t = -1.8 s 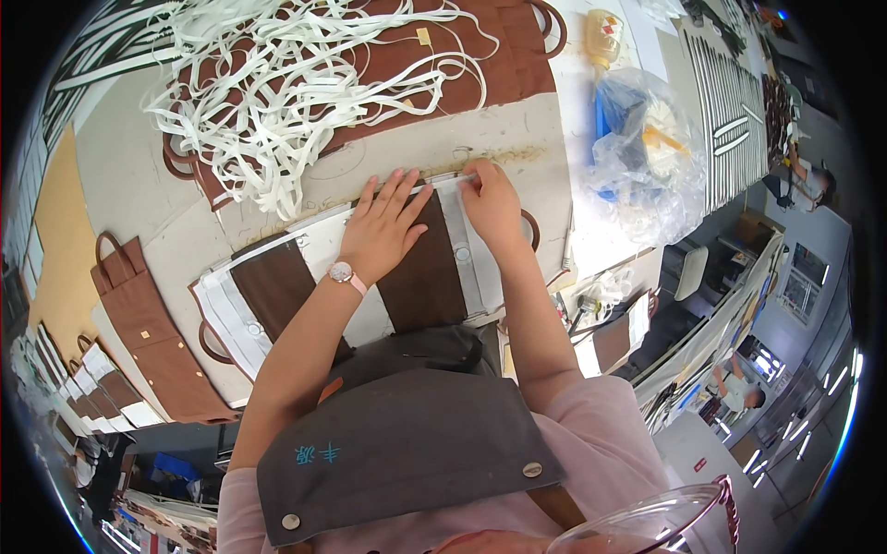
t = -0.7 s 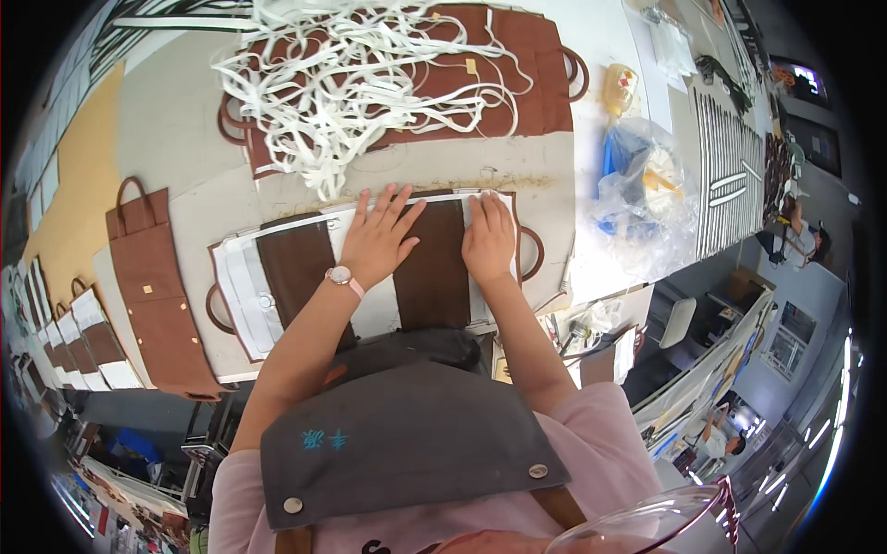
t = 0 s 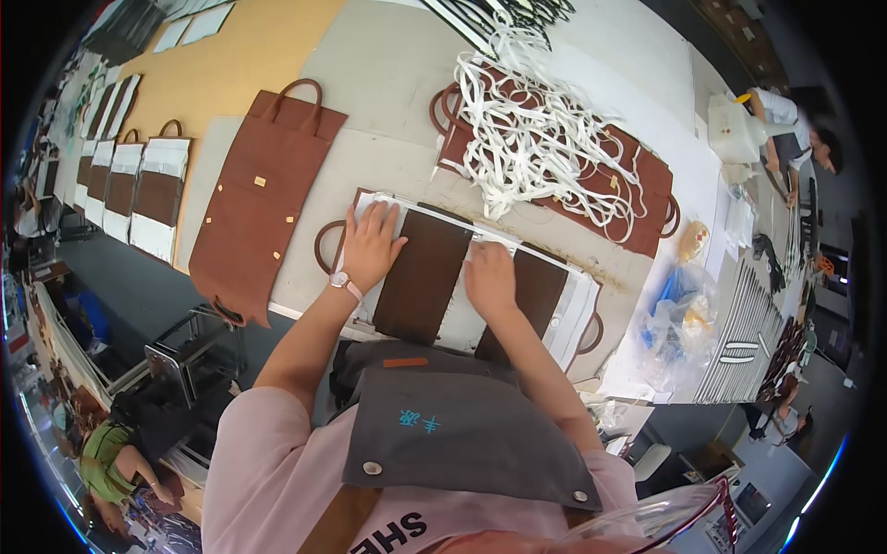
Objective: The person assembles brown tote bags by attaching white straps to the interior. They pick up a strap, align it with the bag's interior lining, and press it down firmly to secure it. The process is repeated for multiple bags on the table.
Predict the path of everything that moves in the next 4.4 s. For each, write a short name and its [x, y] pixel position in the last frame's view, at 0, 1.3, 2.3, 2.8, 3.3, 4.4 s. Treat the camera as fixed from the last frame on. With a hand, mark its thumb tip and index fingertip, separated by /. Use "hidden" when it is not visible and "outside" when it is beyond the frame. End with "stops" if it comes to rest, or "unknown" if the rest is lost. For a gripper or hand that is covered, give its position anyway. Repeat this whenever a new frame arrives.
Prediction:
small metal snips: hidden hidden [591, 391] [626, 338] [388, 190] [379, 189]
left hand: [401, 241]/[393, 208] [387, 242]/[388, 209] [373, 227]/[377, 198] [384, 241]/[385, 207] [393, 247]/[392, 214] [391, 246]/[391, 214]
right hand: [466, 265]/[473, 242] [445, 258]/[452, 231] [581, 390]/[588, 390] [607, 338]/[608, 339] [413, 241]/[411, 219] [410, 229]/[400, 203]

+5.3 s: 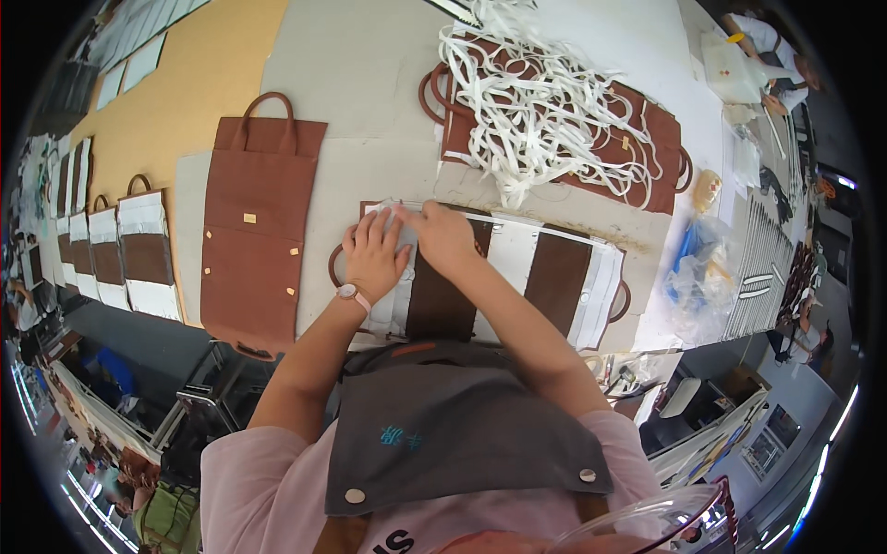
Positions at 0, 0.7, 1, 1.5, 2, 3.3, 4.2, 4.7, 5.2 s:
small metal snips: [399, 209] [643, 323] [639, 340] hidden hidden hidden hidden hidden hidden
left hand: [404, 247]/[398, 214] [401, 238]/[397, 206] [409, 240]/[398, 206] [411, 251]/[396, 211] [408, 250]/[395, 211] [401, 244]/[384, 207] [374, 218]/[376, 197] [363, 225]/[379, 205] [369, 230]/[377, 208]
right hand: [421, 225]/[401, 204] [636, 330]/[643, 314] [509, 256]/[506, 240] [413, 212]/[416, 197] [406, 208]/[409, 202] [396, 204]/[397, 199] [405, 217]/[391, 208] [402, 218]/[390, 209] [395, 220]/[389, 210]

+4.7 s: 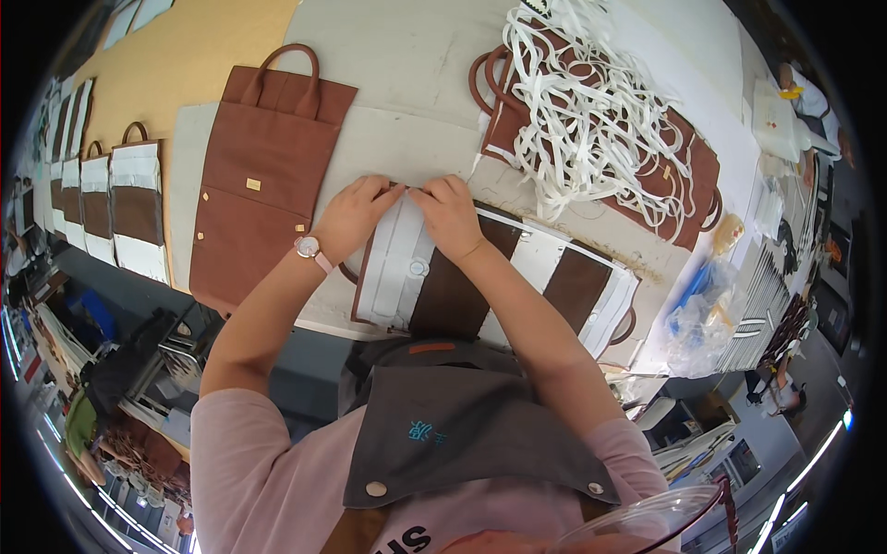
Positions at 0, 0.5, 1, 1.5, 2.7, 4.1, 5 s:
left hand: [379, 207]/[400, 187] [386, 213]/[398, 191] [401, 234]/[412, 197] [407, 235]/[419, 195] [409, 228]/[402, 187] [431, 231]/[427, 193] [449, 241]/[450, 203]
right hand: [423, 205]/[412, 194] [416, 206]/[411, 194] [431, 205]/[428, 193] [430, 204]/[428, 194] [427, 214]/[417, 193] [442, 218]/[436, 201] [459, 209]/[456, 202]

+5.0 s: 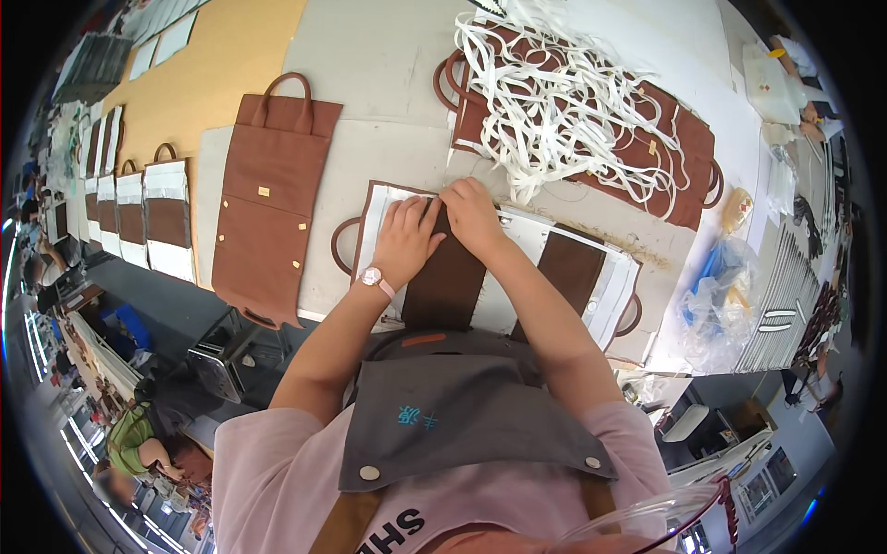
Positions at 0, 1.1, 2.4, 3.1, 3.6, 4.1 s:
left hand: [440, 236]/[436, 200] [436, 233]/[433, 203] [446, 237]/[446, 205] [458, 252]/[466, 222] stops
right hand: [446, 205]/[443, 199] [453, 209]/[453, 198] [464, 221]/[459, 212] [475, 220]/[475, 211] [460, 213]/[463, 205] [465, 211]/[466, 201]

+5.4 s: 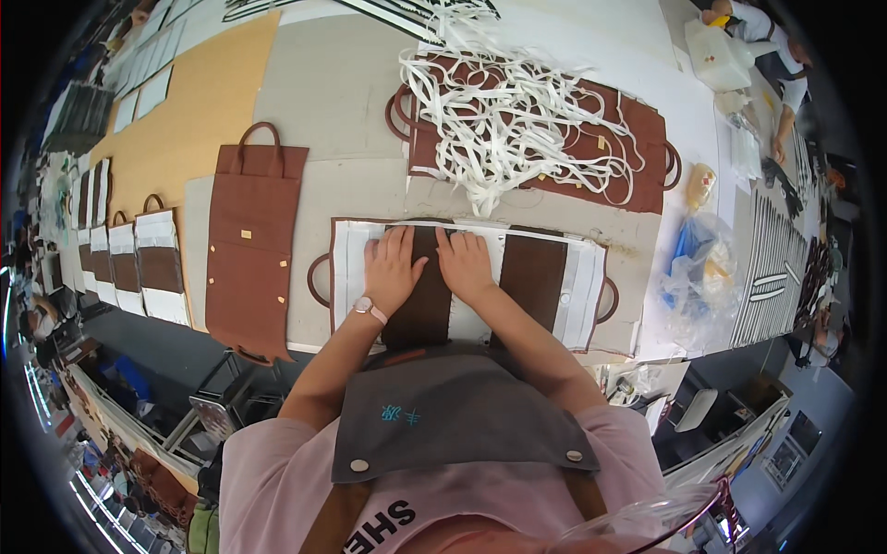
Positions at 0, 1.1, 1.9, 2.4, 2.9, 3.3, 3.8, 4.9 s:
left hand: [422, 260]/[410, 227] [413, 256]/[407, 225] [412, 250]/[415, 223] [405, 251]/[409, 226] [404, 251]/[409, 227] [404, 251]/[407, 227] [404, 251]/[408, 227] [411, 246]/[414, 223]

